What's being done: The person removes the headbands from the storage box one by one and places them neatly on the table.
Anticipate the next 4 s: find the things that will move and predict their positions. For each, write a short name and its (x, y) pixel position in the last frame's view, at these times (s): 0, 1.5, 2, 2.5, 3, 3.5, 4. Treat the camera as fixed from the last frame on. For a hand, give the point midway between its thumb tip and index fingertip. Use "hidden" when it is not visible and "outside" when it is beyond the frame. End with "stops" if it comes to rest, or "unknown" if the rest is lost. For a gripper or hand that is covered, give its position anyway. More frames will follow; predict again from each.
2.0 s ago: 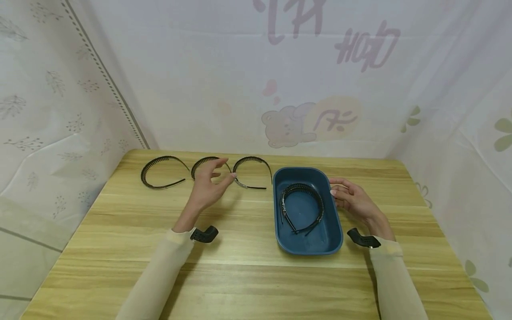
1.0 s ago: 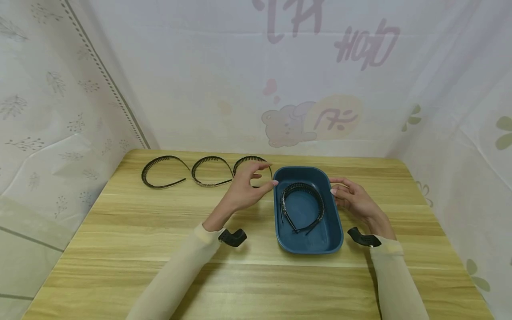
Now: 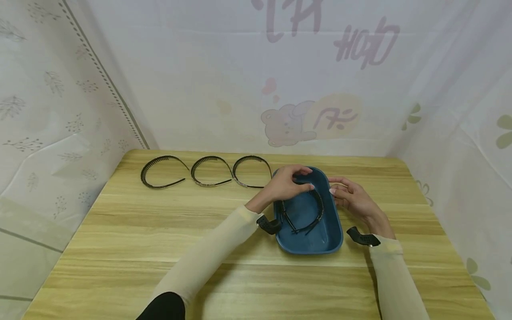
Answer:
black toothed headband: (302, 206) (303, 205) (305, 202) (306, 198) (308, 190) (308, 180) (286, 170)
left hand: (307, 179) (302, 187) (304, 181) (301, 176) (298, 167) (289, 158) (263, 154)

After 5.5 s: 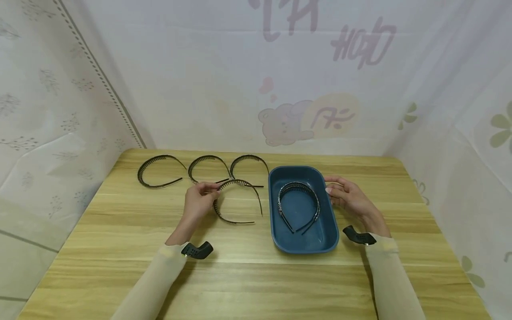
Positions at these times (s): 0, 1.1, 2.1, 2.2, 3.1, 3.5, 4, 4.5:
left hand: (213, 190) (216, 190) (241, 176) (245, 175) (272, 173) (287, 175) (300, 179) (301, 182)

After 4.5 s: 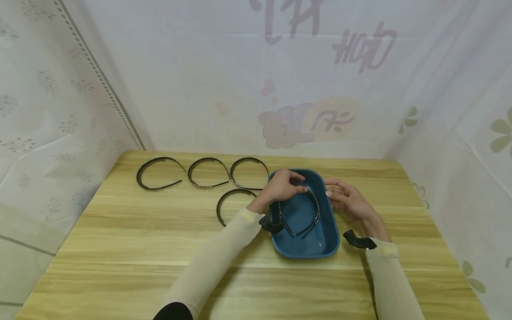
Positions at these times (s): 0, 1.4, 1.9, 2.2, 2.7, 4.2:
black toothed headband with pale decorations: (298, 211) (302, 209) (303, 206) (304, 204) (306, 198) (292, 189)
left hand: (301, 184) (296, 185) (296, 182) (295, 180) (293, 174) (274, 166)

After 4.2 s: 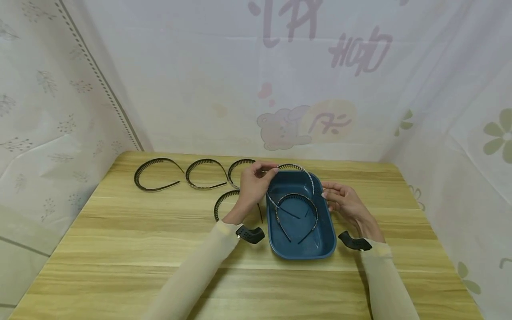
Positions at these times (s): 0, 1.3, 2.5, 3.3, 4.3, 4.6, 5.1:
black toothed headband with pale decorations: (290, 190) (228, 184) (187, 202) (190, 210) stops
left hand: (272, 168) (204, 168) (161, 191) (164, 199) (186, 180) (195, 177) (214, 173)

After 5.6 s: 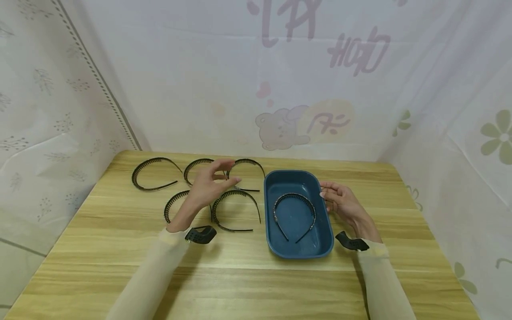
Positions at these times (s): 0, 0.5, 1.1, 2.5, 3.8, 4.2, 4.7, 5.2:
black toothed headband with small beads: (294, 217) (294, 217) (294, 217) (295, 217) (299, 215) (304, 212) (308, 203) (310, 197)
left hand: (231, 170) (251, 175) (278, 181) (297, 192) (295, 191) (296, 187) (295, 178) (294, 173)

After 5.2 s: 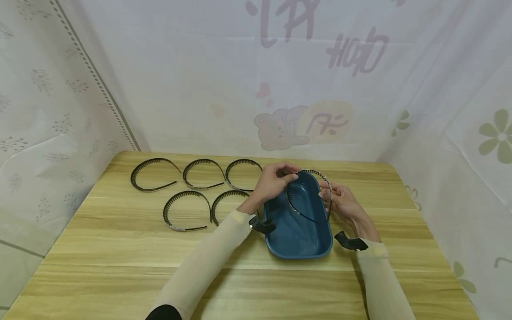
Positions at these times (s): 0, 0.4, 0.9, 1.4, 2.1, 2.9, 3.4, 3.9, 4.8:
black toothed headband with small beads: (309, 196) (303, 193) (286, 189) (271, 186) (243, 177) (206, 173) (179, 174) (157, 183) (132, 204)
left hand: (293, 173) (286, 171) (267, 170) (249, 168) (219, 164) (176, 164) (147, 167) (126, 178) (100, 203)

